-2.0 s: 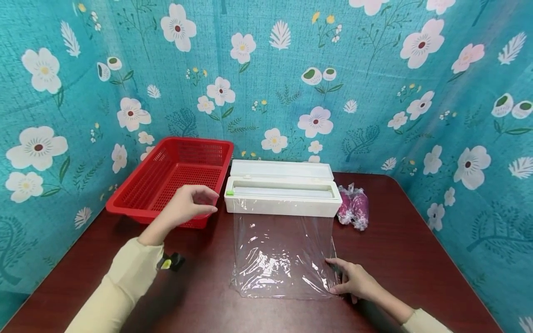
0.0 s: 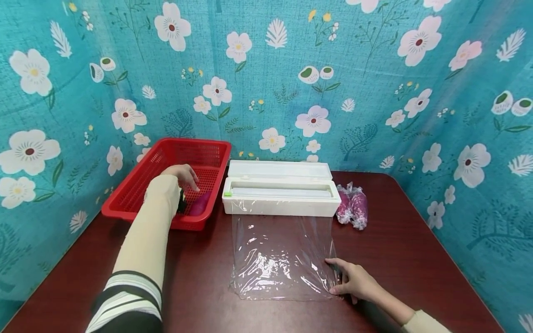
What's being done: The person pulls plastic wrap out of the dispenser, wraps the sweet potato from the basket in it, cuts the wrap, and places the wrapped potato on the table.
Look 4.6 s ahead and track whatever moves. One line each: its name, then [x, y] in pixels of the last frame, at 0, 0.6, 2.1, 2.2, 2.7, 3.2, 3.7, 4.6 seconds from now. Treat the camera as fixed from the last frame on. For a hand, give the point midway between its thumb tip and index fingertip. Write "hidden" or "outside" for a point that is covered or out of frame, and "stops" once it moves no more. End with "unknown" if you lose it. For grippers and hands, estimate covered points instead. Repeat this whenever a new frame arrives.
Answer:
purple sweet potato: [199, 204] [199, 204] [198, 206] [198, 206] [198, 191] [197, 178] [214, 172] [271, 210]

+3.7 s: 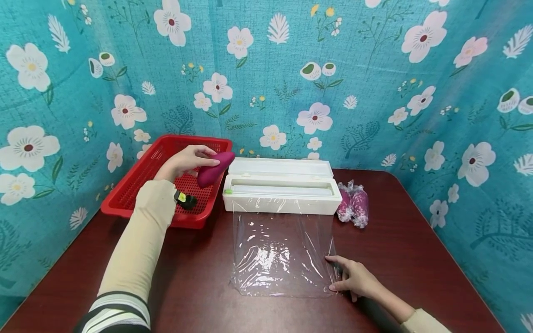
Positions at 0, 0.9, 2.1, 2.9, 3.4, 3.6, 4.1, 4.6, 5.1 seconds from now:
purple sweet potato: [215, 169] [273, 209] [287, 260] stops
clear plastic wrap sheet: [283, 253] [283, 253] [283, 253] [283, 253] [286, 248] [286, 248] [286, 249] [286, 246] [286, 242]
left hand: [221, 158] [282, 201] [300, 254] [295, 240] [257, 269] [241, 285] [240, 288] [246, 278] [247, 270]
right hand: [331, 273] [331, 273] [331, 273] [330, 271] [335, 282] [336, 285] [339, 285] [338, 278] [339, 270]

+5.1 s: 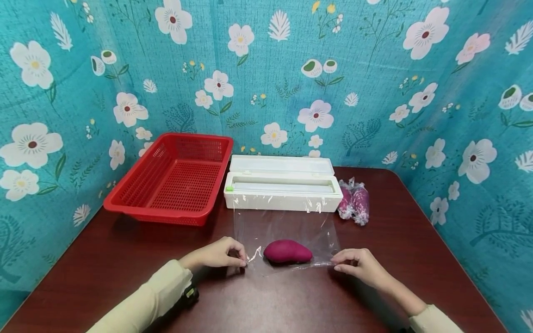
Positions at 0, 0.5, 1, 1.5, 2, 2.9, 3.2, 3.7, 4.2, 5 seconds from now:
purple sweet potato: [287, 252] [287, 252] [287, 252] [287, 252] [287, 252] [287, 243] [286, 242] [285, 240] stops
left hand: [248, 267] [248, 251] [246, 243] [247, 237] [248, 238] [255, 233] [260, 240] [263, 243] [267, 238] [265, 243]
right hand: [339, 267] [341, 266] [337, 259] [335, 248] [332, 244] [322, 246] [322, 246] [319, 244] [310, 238] [304, 242]

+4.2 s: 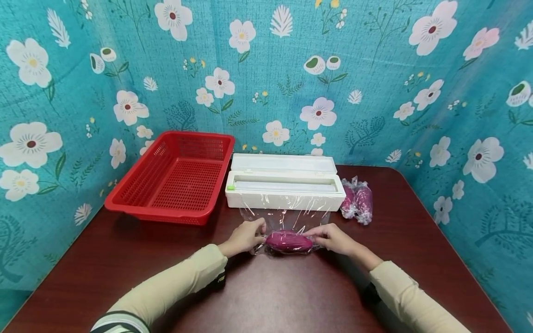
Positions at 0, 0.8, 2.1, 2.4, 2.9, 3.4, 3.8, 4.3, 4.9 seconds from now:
purple sweet potato: [289, 242] [287, 241] [288, 236] [287, 234] [287, 232] [286, 226] [286, 223] [286, 216] [286, 209]
clear plastic wrap sheet: [287, 230] [287, 230] [287, 226] [287, 224] [286, 222] [286, 219] [286, 217] [286, 212] [286, 207]
left hand: [269, 238] [266, 243] [280, 234] [280, 235] [279, 230] [279, 220] [278, 223] [278, 218] [279, 209]
right hand: [312, 238] [306, 242] [307, 236] [307, 231] [306, 232] [305, 224] [304, 219] [303, 213] [303, 212]

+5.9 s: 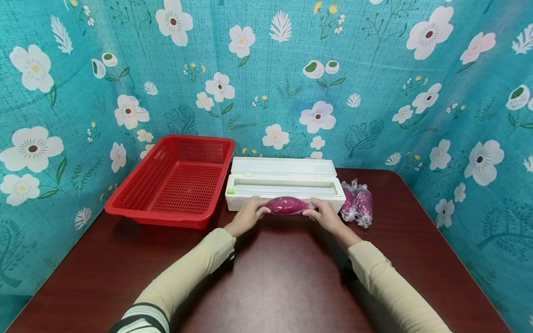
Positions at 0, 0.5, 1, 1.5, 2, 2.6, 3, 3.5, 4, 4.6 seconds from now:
purple sweet potato: [286, 205] [287, 209] [287, 212] [287, 214] [281, 218] stops
clear plastic wrap sheet: [286, 205] [287, 208] [287, 210] [287, 213] [284, 217] [280, 216] stops
left hand: [277, 206] [274, 210] [273, 209] [273, 211] [251, 201] [247, 198] [243, 196] [243, 193] [239, 193] [237, 187]
right hand: [307, 209] [312, 216] [310, 216] [308, 214] [308, 216] [314, 204] [312, 205] [304, 202] [288, 199] [268, 185]

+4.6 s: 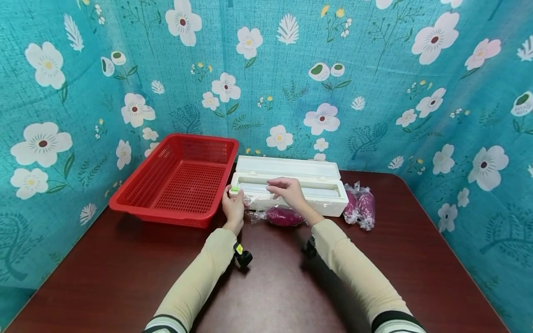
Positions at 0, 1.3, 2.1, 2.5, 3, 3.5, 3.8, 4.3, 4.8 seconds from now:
green slide cutter: [235, 190] hidden hidden hidden [255, 189] [284, 192] stops
right hand: [272, 185] [234, 188] [239, 188] [245, 189] [257, 190] [285, 192] stops

